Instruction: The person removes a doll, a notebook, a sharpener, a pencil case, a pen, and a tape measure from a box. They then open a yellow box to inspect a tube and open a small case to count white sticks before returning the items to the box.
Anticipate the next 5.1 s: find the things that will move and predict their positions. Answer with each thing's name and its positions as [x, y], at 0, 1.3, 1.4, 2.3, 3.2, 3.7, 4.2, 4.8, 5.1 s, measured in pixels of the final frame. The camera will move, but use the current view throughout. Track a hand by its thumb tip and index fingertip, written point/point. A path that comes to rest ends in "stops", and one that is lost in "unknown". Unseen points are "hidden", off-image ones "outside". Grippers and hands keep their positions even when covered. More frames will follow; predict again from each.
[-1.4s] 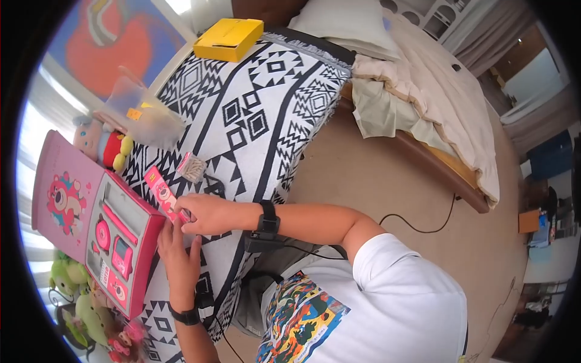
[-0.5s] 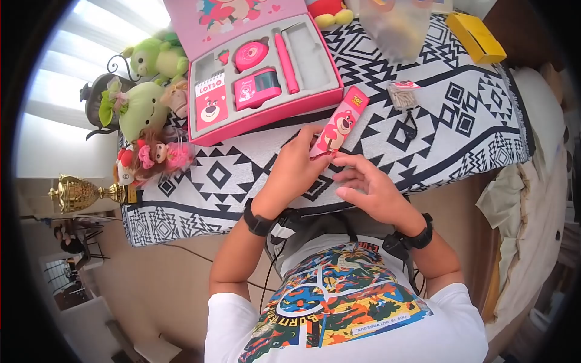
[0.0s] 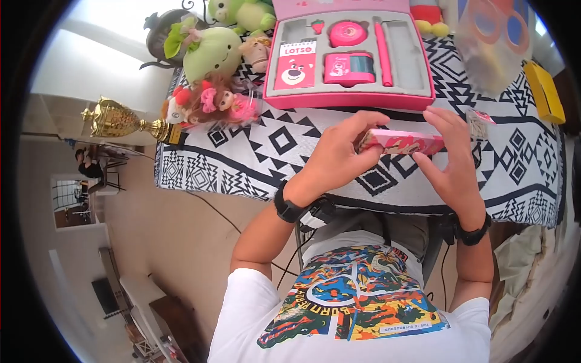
pink bear-print pencil box: [402, 142] [362, 158] [363, 157] [357, 162] [361, 165] [353, 169] [356, 169] [344, 172] [344, 174]
left hand: [373, 148]/[380, 121] [380, 146]/[379, 150] [381, 146]/[380, 151] [377, 153]/[378, 153] [379, 157]/[382, 152] [376, 159]/[377, 155] [375, 162]/[376, 158] [368, 166]/[369, 162] [369, 167]/[368, 163]
right hand: [424, 148]/[428, 119] [384, 136]/[386, 132] [384, 135]/[385, 131] [387, 141]/[388, 124] [387, 138]/[382, 115] [385, 144]/[381, 122] [385, 147]/[382, 127] [394, 125]/[394, 116] [386, 133]/[387, 123]

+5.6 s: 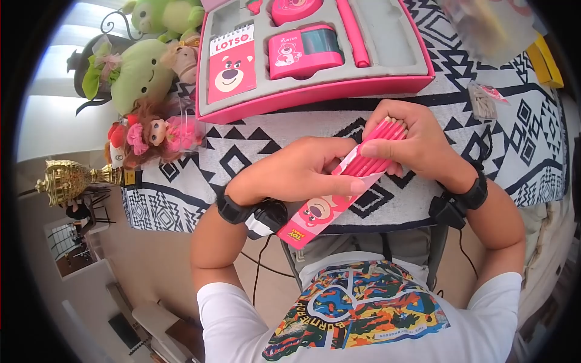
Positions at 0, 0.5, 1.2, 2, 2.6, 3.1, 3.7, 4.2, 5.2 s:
pink bear-print pencil box: [325, 203] [311, 208] [320, 200] stops
bunch of pink pencils: [372, 152] [375, 147] [381, 135] [384, 135] [383, 137] [383, 131] [383, 131] [382, 127] [382, 125]
left hand: [361, 189]/[361, 174] [350, 200]/[343, 190] [352, 185]/[345, 180] [351, 158]/[340, 179] [353, 173]/[352, 172] [354, 177]/[351, 173] [354, 175]/[352, 172] [353, 172]/[351, 170] [353, 170]/[350, 168]
right hand: [361, 152]/[369, 139] [375, 126]/[383, 125] [389, 124]/[385, 97] [391, 120]/[394, 81] [387, 120]/[391, 88] [390, 118]/[399, 75] [394, 116]/[399, 85] [393, 111]/[400, 71] [399, 106]/[400, 70]

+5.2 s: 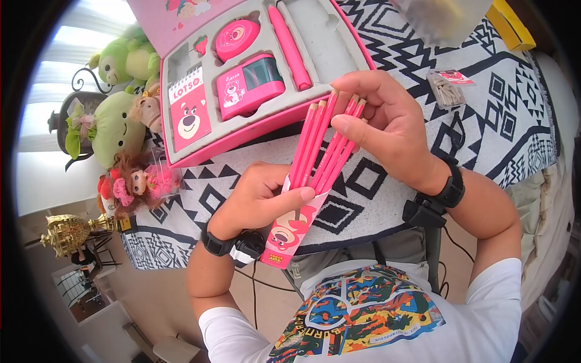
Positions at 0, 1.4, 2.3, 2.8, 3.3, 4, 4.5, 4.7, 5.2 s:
pink bear-print pencil box: [289, 225] [290, 225] [287, 226] [290, 229] [290, 229] [296, 219] [290, 214] stops
bunch of pink pencils: [325, 148] [319, 145] [316, 147] [318, 151] [318, 162] [313, 167] [307, 160] [299, 162] [294, 167]
left hand: [311, 194]/[312, 190] [306, 192]/[308, 188] [314, 198]/[314, 189] [316, 199]/[315, 191] [321, 204]/[320, 194] [318, 217]/[324, 179] [314, 199]/[317, 164] [312, 197]/[315, 162] [313, 194]/[315, 163]
right hand: [339, 125]/[335, 86] [338, 122]/[346, 91] [334, 132]/[331, 73] [319, 172]/[305, 93] [326, 174]/[305, 95] [344, 152]/[295, 123] [376, 142]/[300, 106] [371, 157]/[295, 113] [368, 171]/[292, 119]

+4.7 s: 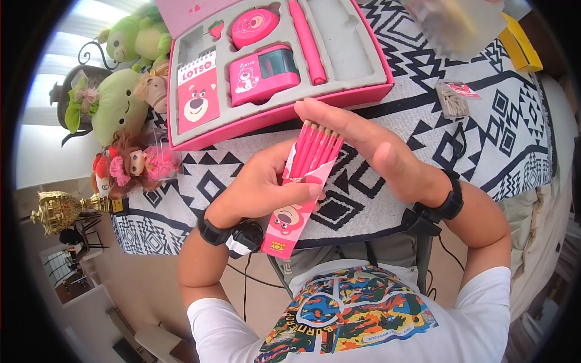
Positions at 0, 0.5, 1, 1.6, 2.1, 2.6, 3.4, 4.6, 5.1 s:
pink bear-print pencil box: [292, 205] [293, 204] [292, 203] [278, 180] [303, 189] [307, 189] [321, 151] [322, 146] [327, 154]
bunch of pink pencils: [313, 152] [307, 158] [304, 160] [257, 173] [303, 190] [307, 188] [336, 111] [342, 97] [351, 109]
left hand: [318, 191]/[322, 157] [318, 188]/[322, 158] [318, 187]/[319, 157] [304, 201]/[278, 141] [303, 212]/[285, 167] [304, 205]/[289, 165] [320, 187]/[333, 151] [317, 184]/[335, 168] [320, 187]/[332, 176]
right hand: [388, 153]/[310, 105] [385, 166]/[306, 112] [353, 214]/[303, 123] [319, 204]/[302, 142] [325, 184]/[321, 144] [332, 180]/[316, 170] [343, 160]/[363, 91] [356, 134]/[357, 65] [357, 130]/[344, 74]

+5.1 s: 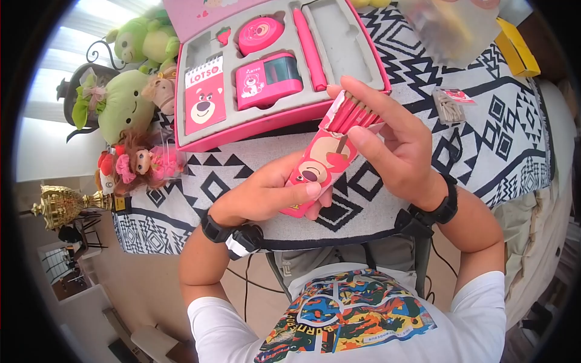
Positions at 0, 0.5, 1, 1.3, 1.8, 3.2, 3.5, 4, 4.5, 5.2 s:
pink bear-print pencil box: [327, 156] [320, 150] [320, 153] [323, 158] [337, 124] [329, 152] [325, 150] [337, 164] [326, 152] [324, 138]
bunch of pink pencils: [350, 114] [341, 103] [340, 108] [345, 117] [384, 81] [384, 141] [380, 138] [389, 160] [383, 145] [373, 114]
left hand: [320, 187]/[332, 178] [311, 182]/[330, 171] [314, 182]/[331, 170] [318, 186]/[332, 176] [288, 154]/[299, 132] [277, 156]/[279, 134] [277, 151]/[276, 134] [294, 166]/[292, 147] [277, 159]/[269, 140] [265, 148]/[270, 129]
right hand: [355, 133]/[344, 82] [367, 130]/[376, 89] [362, 130]/[368, 96] [372, 122]/[374, 102] [407, 93]/[412, 79] [411, 83]/[351, 115] [427, 79]/[352, 110] [415, 83]/[346, 126] [433, 94]/[361, 120] [413, 89]/[336, 89]

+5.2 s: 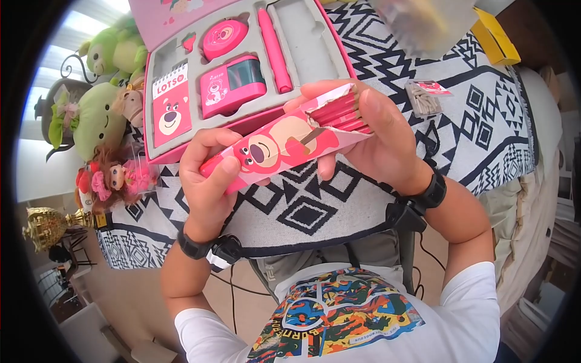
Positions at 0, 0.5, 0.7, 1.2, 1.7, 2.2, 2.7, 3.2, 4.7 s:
pink bear-print pencil box: [286, 143] [294, 144] [299, 146] [287, 155] [291, 187] [262, 240] [312, 48] [281, 47] [297, 40]
bunch of pink pencils: [338, 113] [348, 119] [352, 121] [342, 127] hidden hidden hidden [304, 84] [315, 71]
left hand: [228, 157]/[233, 137] [246, 160]/[250, 146] [254, 163]/[257, 147] [254, 162]/[258, 148] [212, 154]/[241, 155] [223, 148]/[260, 179] [203, 134]/[276, 189] [205, 139]/[277, 193] [218, 153]/[284, 195]
right hand: [379, 84]/[297, 90] [379, 78]/[305, 100] [388, 78]/[313, 101] [345, 117]/[344, 88] [384, 278]/[384, 214] [325, 292]/[305, 290] [357, 113]/[342, 83] [313, 97]/[292, 72] [429, 127]/[435, 74]

